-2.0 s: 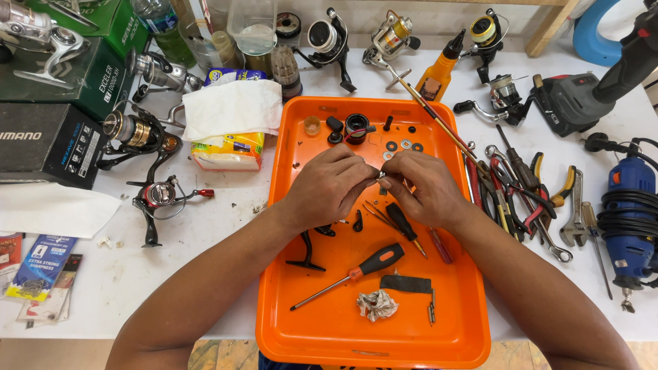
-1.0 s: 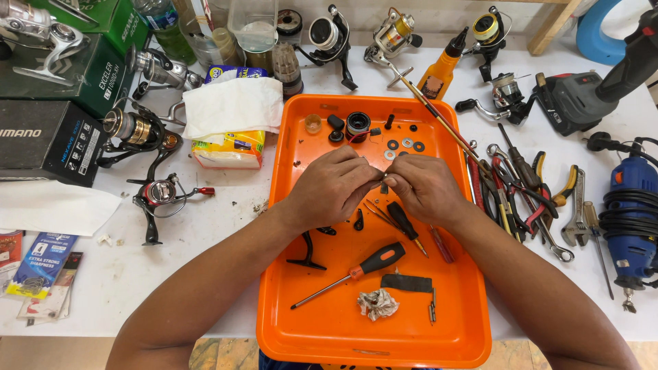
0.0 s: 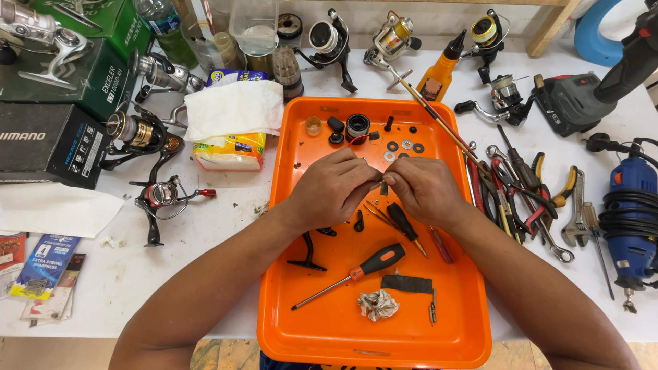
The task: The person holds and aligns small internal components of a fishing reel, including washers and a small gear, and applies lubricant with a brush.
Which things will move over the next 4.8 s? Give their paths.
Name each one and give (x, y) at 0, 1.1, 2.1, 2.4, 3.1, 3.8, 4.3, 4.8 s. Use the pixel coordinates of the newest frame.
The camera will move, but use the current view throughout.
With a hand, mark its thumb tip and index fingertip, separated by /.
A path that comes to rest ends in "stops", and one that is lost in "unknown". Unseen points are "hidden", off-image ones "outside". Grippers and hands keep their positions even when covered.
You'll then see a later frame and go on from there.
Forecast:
right hand: (387, 172)/(386, 182) (382, 180)/(389, 171) (375, 185)/(387, 184) (376, 186)/(387, 177) (378, 183)/(390, 176) (373, 190)/(385, 182) (372, 187)/(386, 177) (375, 182)/(387, 173)

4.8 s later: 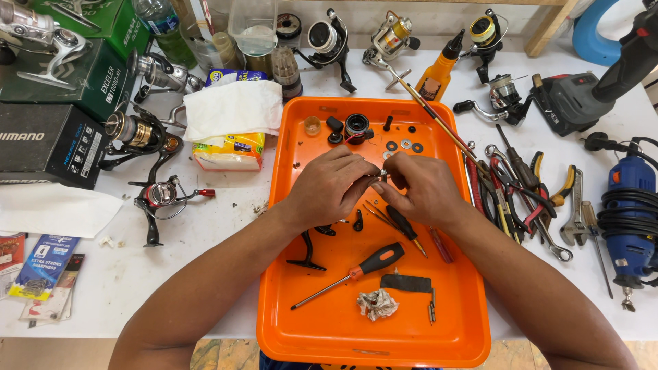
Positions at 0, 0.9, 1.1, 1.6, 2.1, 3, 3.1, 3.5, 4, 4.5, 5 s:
reel bail arm with red wire: (374, 175) (374, 173) (374, 169) (370, 163) (374, 165) (357, 141) (357, 142) (357, 142) (360, 141) (354, 142) (350, 143)
small silver roller piece: (383, 173) (384, 170) (386, 167) (391, 162) (388, 164) hidden hidden hidden hidden hidden hidden
right hand: (374, 181)/(387, 173) (383, 171)/(383, 171) (390, 165)/(391, 159) (392, 162)/(394, 157) (390, 166)/(390, 160) (380, 171)/(382, 180) (381, 170)/(385, 184) (380, 173)/(383, 180) (384, 176)/(384, 169) (382, 171)/(387, 180) (377, 177)/(389, 189)

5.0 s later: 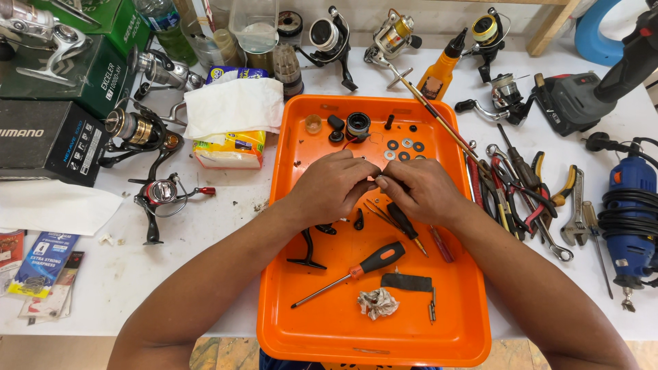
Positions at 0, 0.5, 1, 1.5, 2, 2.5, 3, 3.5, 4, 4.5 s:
reel bail arm with red wire: (352, 142) (346, 141) (347, 140) (349, 140) (349, 141) (352, 140) (354, 141) (354, 140) (362, 154) (362, 145)
left hand: (377, 183)/(377, 178) (378, 179)/(378, 176) (378, 181)/(376, 178) (380, 182)/(373, 183) stops
right hand: (379, 176)/(390, 188) (379, 175)/(385, 176) (379, 176)/(386, 183) (379, 175)/(386, 183) (380, 173)/(387, 184) (377, 176)/(389, 188) (374, 177)/(392, 187) (376, 180)/(385, 177) (379, 179)/(398, 193) (380, 174)/(399, 193)

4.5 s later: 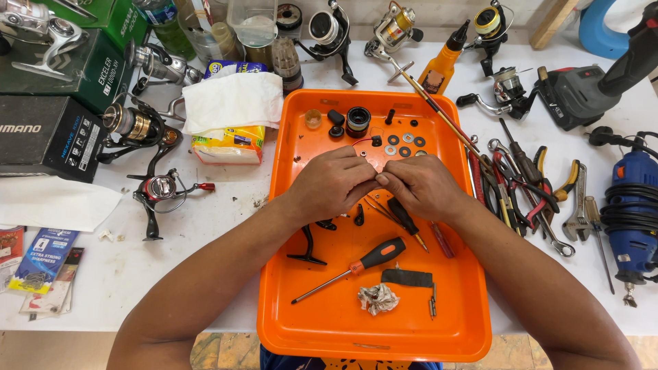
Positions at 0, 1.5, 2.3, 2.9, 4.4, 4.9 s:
reel bail arm with red wire: (362, 140) (360, 140) (359, 139) (360, 141) (360, 142) (371, 166)
small silver roller piece: hidden hidden hidden hidden (382, 168) (393, 160)
right hand: (379, 170)/(399, 188) (382, 174)/(383, 175) (381, 174)/(384, 174) (382, 168)/(385, 171) (385, 170)/(388, 168) (392, 164)/(398, 154)

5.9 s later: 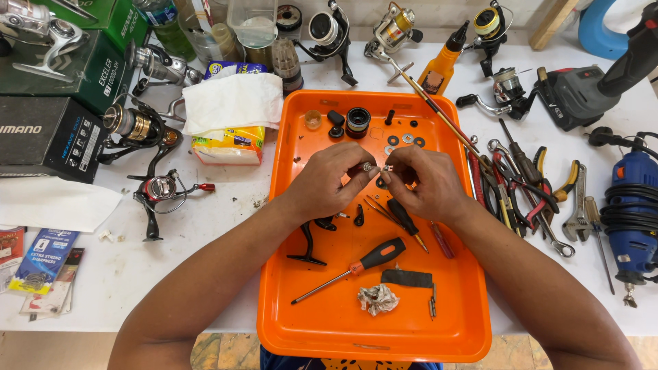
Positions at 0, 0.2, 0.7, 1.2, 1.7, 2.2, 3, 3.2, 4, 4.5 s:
reel bail arm with red wire: (367, 166) (365, 164) (364, 161) (356, 142) (352, 134) (358, 147) (359, 149) (359, 147) stops
small silver roller piece: (388, 168) (384, 166) hidden hidden hidden hidden hidden hidden (366, 190) (366, 190)
left hand: (374, 168)/(376, 168) (375, 165)/(377, 167) (375, 167)/(379, 161) (367, 148)/(366, 135) (357, 136)/(360, 126) (364, 150)/(367, 139) (363, 154)/(368, 143) (362, 150)/(365, 139) stops
right hand: (384, 172)/(388, 162) (383, 170)/(387, 160) (382, 168)/(379, 162) (381, 171)/(377, 163) (378, 195)/(378, 186) (378, 197)/(378, 189) (380, 194)/(381, 190) (379, 190)/(382, 185) (381, 168)/(382, 163) (449, 116)/(452, 113)

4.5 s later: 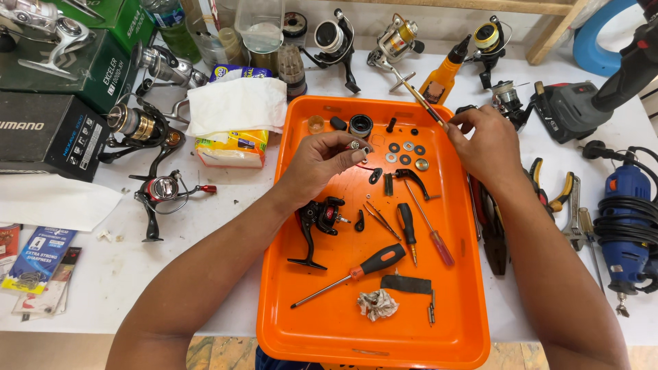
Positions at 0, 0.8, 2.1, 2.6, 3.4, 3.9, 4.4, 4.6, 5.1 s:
reel bail arm with red wire: (361, 149) (359, 149) (309, 106) (322, 118) (295, 116) (302, 150) stops
thin red-handled brush: (430, 109) (434, 113) (452, 85) (438, 73) (332, 59) (297, 72) (308, 87) (316, 95) (356, 52)
left hand: (366, 153)/(369, 144) (366, 152)/(368, 143) (305, 108)/(312, 100) (320, 120)/(326, 111) (292, 117)/(298, 111) (299, 151)/(305, 142) (303, 156)/(310, 148) stops
right hand: (450, 126)/(453, 122) (453, 128)/(458, 126) (466, 107)/(470, 94) (463, 118)/(443, 115) (334, 121)/(330, 104) (320, 130)/(306, 113) (323, 146)/(317, 129) (334, 159)/(322, 139) (376, 122)/(358, 101)

